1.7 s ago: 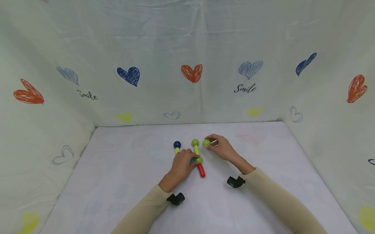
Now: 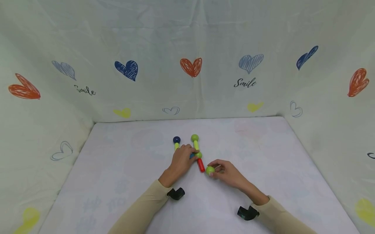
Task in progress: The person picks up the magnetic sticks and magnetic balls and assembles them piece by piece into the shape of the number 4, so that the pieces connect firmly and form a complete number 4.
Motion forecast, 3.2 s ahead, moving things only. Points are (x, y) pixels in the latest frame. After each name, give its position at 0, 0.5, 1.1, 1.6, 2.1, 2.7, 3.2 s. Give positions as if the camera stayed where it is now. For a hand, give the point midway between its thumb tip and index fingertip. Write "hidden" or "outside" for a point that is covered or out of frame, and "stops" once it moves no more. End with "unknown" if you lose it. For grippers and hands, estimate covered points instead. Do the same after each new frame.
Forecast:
green magnetic ball: (210, 171) (209, 176) (207, 176) (204, 176) stops
right hand: (207, 173) (206, 178) (205, 178) (204, 178) (202, 178) (204, 176) (213, 164)

